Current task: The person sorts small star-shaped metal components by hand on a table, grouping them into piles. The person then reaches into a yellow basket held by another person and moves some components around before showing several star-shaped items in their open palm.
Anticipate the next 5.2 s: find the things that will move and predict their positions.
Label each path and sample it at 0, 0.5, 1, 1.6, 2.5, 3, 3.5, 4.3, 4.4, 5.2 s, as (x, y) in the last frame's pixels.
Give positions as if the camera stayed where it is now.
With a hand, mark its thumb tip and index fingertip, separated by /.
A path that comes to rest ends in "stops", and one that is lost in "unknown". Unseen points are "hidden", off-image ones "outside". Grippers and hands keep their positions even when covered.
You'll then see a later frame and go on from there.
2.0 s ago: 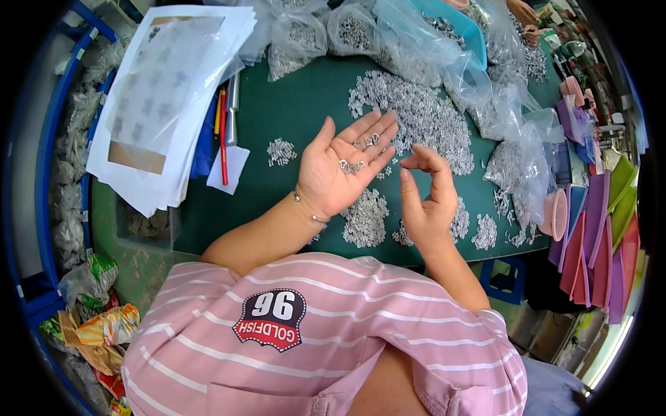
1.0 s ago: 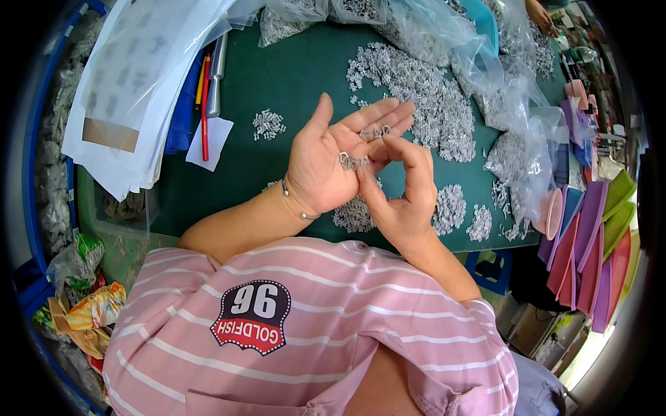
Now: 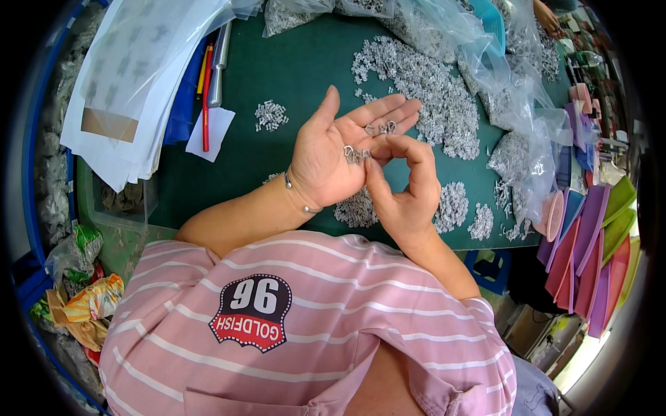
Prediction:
right hand: (371, 163)/(386, 139) (371, 169)/(380, 161) (369, 166)/(381, 159) (375, 172)/(378, 165) (364, 171)/(375, 161) (366, 162)/(378, 150) (366, 164)/(376, 147) (376, 163)/(385, 157) stops

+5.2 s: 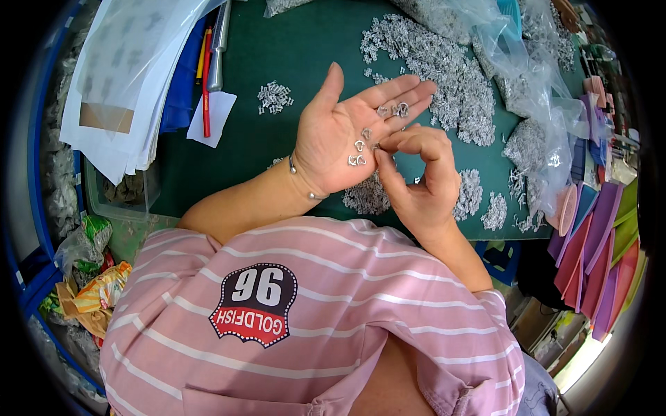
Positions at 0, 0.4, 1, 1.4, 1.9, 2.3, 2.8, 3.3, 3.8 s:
right hand: (380, 154)/(398, 148) (387, 146)/(401, 142) (402, 138)/(415, 131) (394, 142)/(409, 133) (382, 145)/(397, 134) (383, 146)/(395, 140) (370, 147)/(376, 144) (369, 144)/(382, 146) (387, 149)/(402, 156)

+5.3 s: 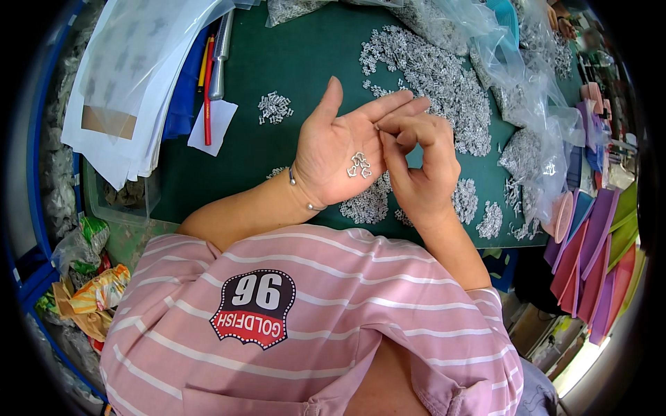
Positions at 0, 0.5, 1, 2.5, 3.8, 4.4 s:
right hand: (385, 138)/(399, 139) (383, 154)/(395, 158) (400, 136)/(408, 134) (410, 137)/(424, 136) (380, 152)/(399, 153) (390, 158)/(403, 159)

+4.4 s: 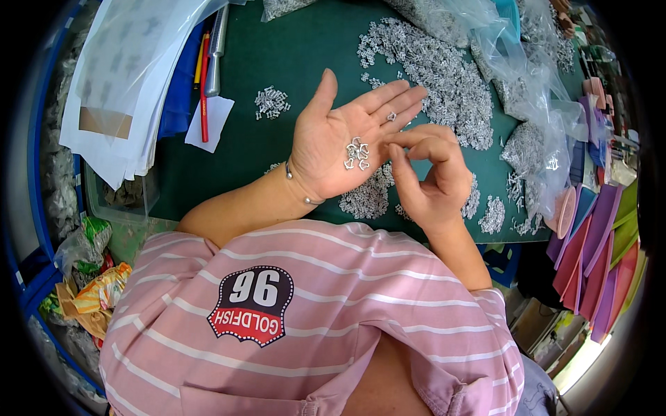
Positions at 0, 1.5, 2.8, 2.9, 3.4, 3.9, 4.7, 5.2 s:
right hand: (389, 152)/(402, 153) (392, 137)/(407, 135) (377, 144)/(399, 140) (377, 144)/(399, 140) (388, 146)/(401, 139) (385, 143)/(398, 138) (375, 149)/(392, 147) (400, 146)/(413, 147)

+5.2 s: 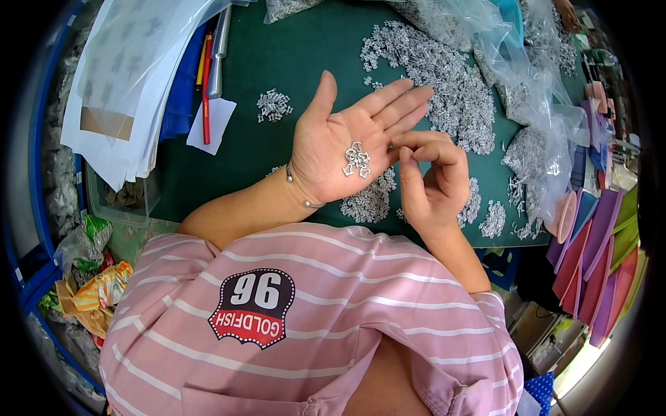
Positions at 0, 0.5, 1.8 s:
left hand: (322, 68)/(412, 82) (318, 57)/(407, 70) outside
right hand: (402, 151)/(416, 152) (447, 163)/(460, 162) (463, 192)/(470, 192)

